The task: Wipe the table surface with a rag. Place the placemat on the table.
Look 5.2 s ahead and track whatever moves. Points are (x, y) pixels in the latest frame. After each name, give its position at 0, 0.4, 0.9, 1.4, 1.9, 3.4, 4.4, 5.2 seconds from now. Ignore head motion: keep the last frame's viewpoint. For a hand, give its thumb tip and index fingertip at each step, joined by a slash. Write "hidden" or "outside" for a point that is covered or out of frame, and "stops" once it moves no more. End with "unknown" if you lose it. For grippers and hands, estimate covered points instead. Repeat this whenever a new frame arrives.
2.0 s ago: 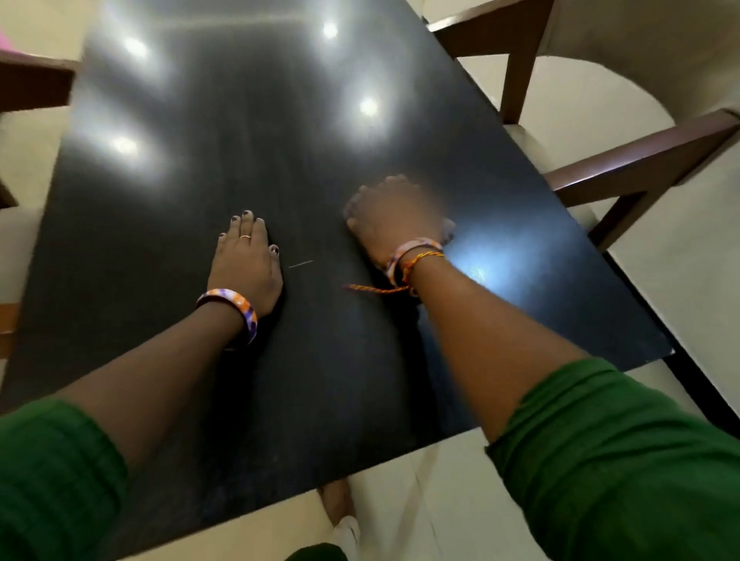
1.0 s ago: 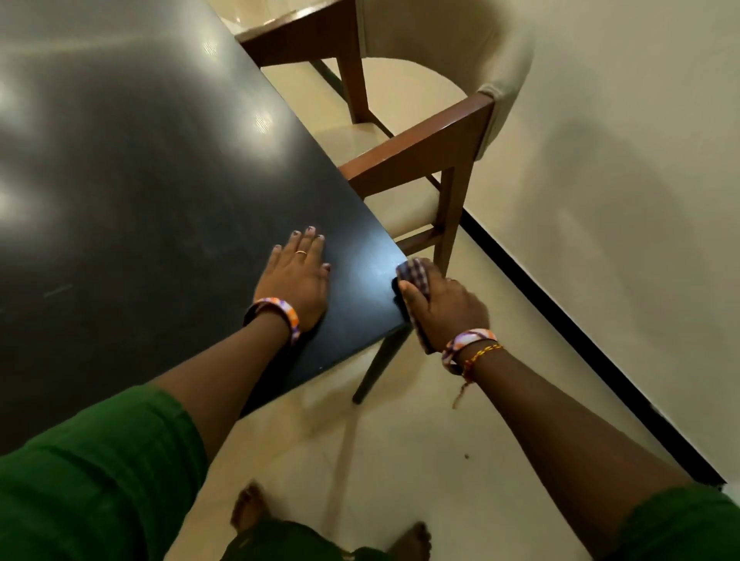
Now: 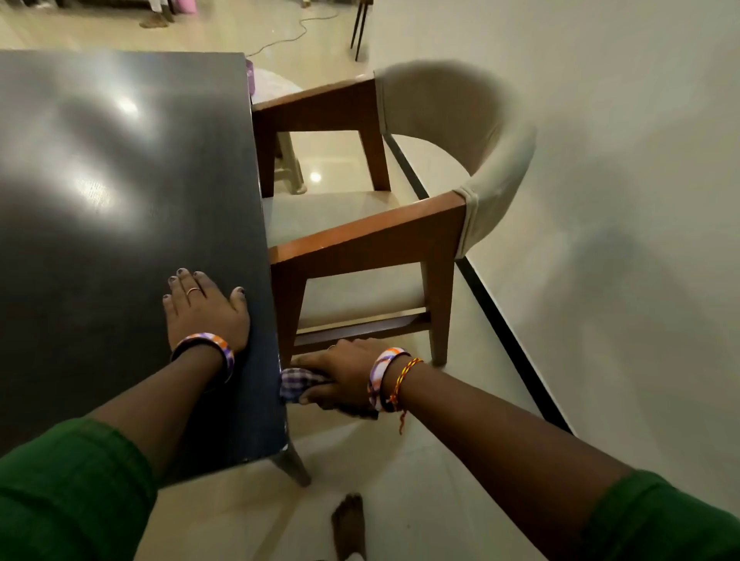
checkered rag: (305, 385) (351, 284) (454, 142) (447, 136) (428, 105) (352, 36) (247, 27) (234, 67)
purple plastic basket: (250, 77) (250, 77) (250, 77) (250, 77) (250, 77) (250, 77) (250, 77) (230, 60)
left hand: (236, 289)/(193, 270) (316, 247)/(294, 235) (449, 179)/(438, 192) (449, 194)/(429, 197) (443, 146)/(434, 160) (351, 5)/(347, 11) (239, 12)/(238, 24) (231, 70)/(222, 77)
right hand: (298, 389)/(289, 356) (345, 285)/(328, 260) (456, 150)/(436, 115) (453, 141)/(430, 118) (432, 103)/(413, 102) (355, 12)/(329, 33) (247, 19)/(240, 21) (256, 60)/(249, 57)

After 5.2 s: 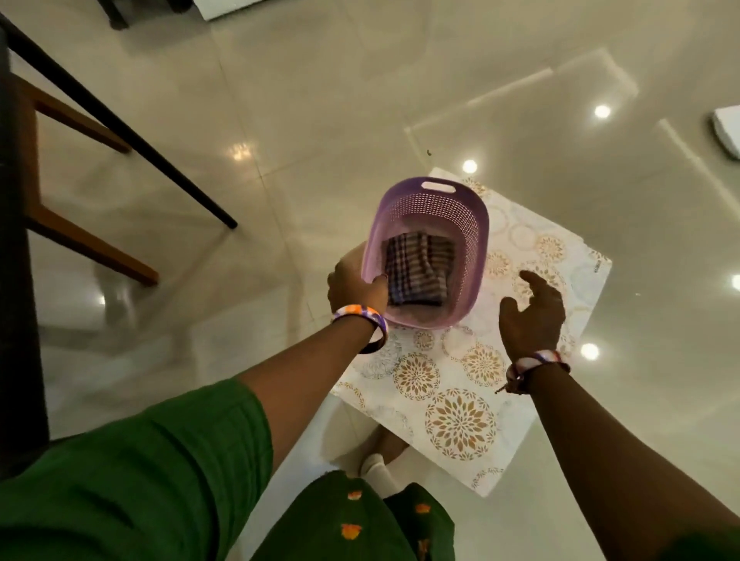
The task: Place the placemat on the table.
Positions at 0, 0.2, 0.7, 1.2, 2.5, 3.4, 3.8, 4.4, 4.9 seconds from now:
white floral placemat: (472, 340) (478, 336) (478, 356) (468, 440) outside outside outside outside outside
white floral placemat: hidden hidden (554, 231) (577, 322) (270, 387) outside outside outside outside
left hand: (379, 277)/(354, 264) (398, 299)/(379, 311) (395, 307)/(388, 302) (378, 307)/(376, 295) outside outside outside outside outside
right hand: (509, 298)/(524, 269) (510, 358)/(572, 341) (510, 412)/(522, 400) (509, 506)/(515, 494) outside outside outside outside outside

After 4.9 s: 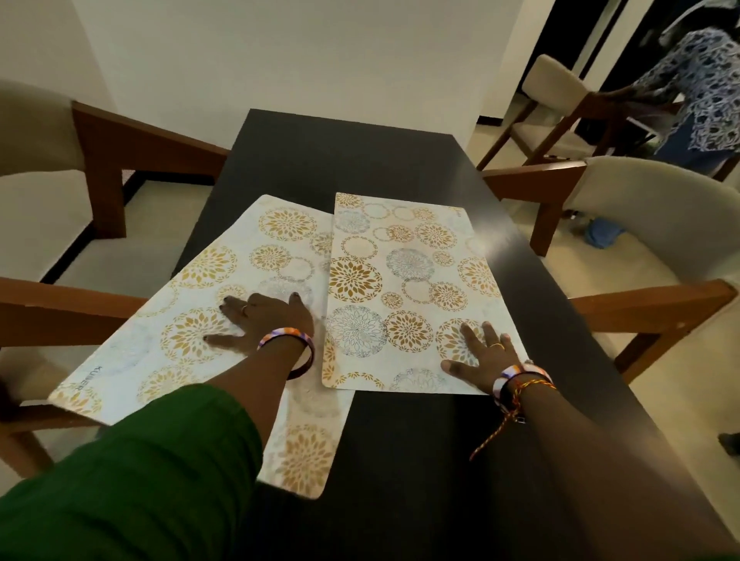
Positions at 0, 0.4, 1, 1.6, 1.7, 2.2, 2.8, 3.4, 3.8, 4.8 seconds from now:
white floral placemat: (413, 283) (428, 261) (445, 239) (448, 232) (450, 231) (449, 230) (448, 229) (448, 228) (448, 228) (456, 226)
white floral placemat: (237, 312) (246, 319) (246, 319) (246, 319) (246, 319) (246, 319) (246, 319) (246, 319) (250, 317) (236, 282)
left hand: (296, 299)/(247, 299) (396, 298)/(375, 270) (440, 286)/(417, 259) (441, 278)/(422, 249) (438, 278)/(421, 248) (437, 275)/(419, 246) (436, 275)/(417, 246) (438, 273)/(419, 245) (405, 261)/(385, 234) (253, 315)/(207, 289)
right hand: (442, 361)/(463, 321) (462, 324)/(478, 294) (485, 287)/(494, 262) (488, 277)/(498, 254) (487, 277)/(498, 254) (486, 275)/(496, 252) (485, 273)/(496, 252) (485, 272)/(495, 251) (479, 272)/(491, 251) (282, 334)/(274, 287)

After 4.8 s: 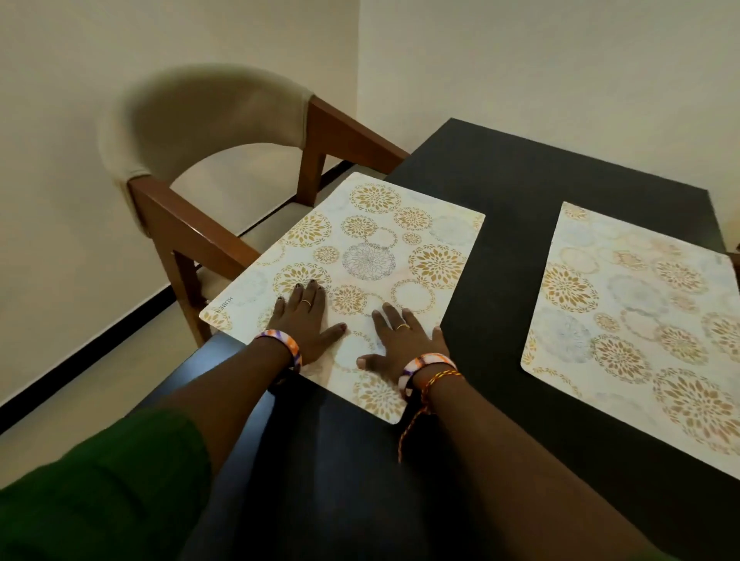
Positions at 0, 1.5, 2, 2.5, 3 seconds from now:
white floral placemat: (356, 281) (412, 242) stops
left hand: (345, 321)/(322, 281) (383, 269)/(367, 242) (385, 268)/(368, 240) (375, 259)/(370, 239) (361, 274)/(351, 236)
right hand: (359, 353)/(376, 303) (410, 288)/(432, 262) (409, 288)/(432, 262) (416, 291)/(432, 282) (441, 327)/(448, 323)

